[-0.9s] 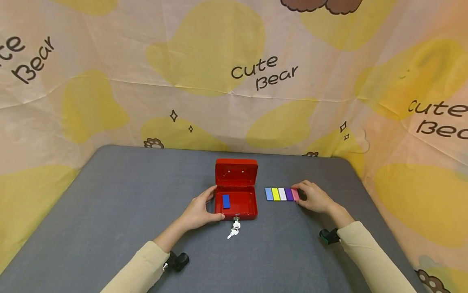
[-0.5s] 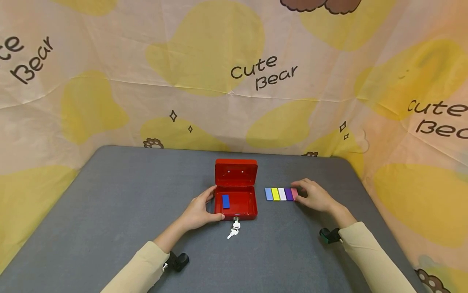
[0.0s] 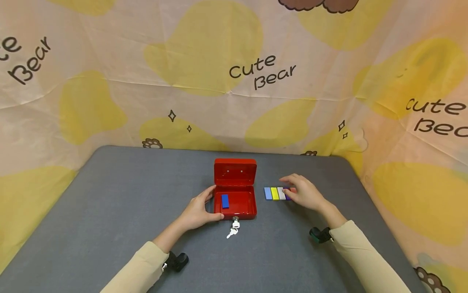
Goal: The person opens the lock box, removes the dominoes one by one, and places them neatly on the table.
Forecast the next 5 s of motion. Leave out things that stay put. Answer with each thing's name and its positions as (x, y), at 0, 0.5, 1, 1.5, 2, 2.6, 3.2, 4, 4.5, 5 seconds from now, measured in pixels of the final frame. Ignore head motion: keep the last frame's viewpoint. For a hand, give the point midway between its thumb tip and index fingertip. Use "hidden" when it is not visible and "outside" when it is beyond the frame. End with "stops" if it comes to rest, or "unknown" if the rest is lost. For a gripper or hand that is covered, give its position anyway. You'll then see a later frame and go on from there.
right hand: (280, 187) (266, 187) (247, 189) (235, 194) (230, 194) (222, 198) stops

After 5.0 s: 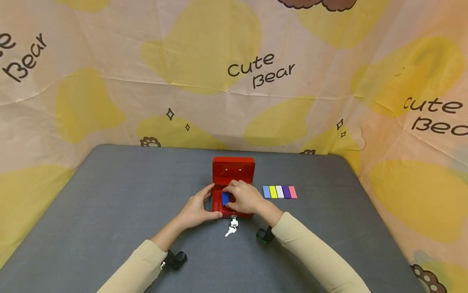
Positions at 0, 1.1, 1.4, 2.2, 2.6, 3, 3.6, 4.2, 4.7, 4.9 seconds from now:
dark blue domino: (226, 199) (249, 187) (258, 186) (284, 182) (293, 182) (297, 184) (299, 189) (299, 192) stops
right hand: (222, 199) (246, 189) (255, 187) (281, 183) (289, 183) (293, 185) (296, 189) (296, 192) stops

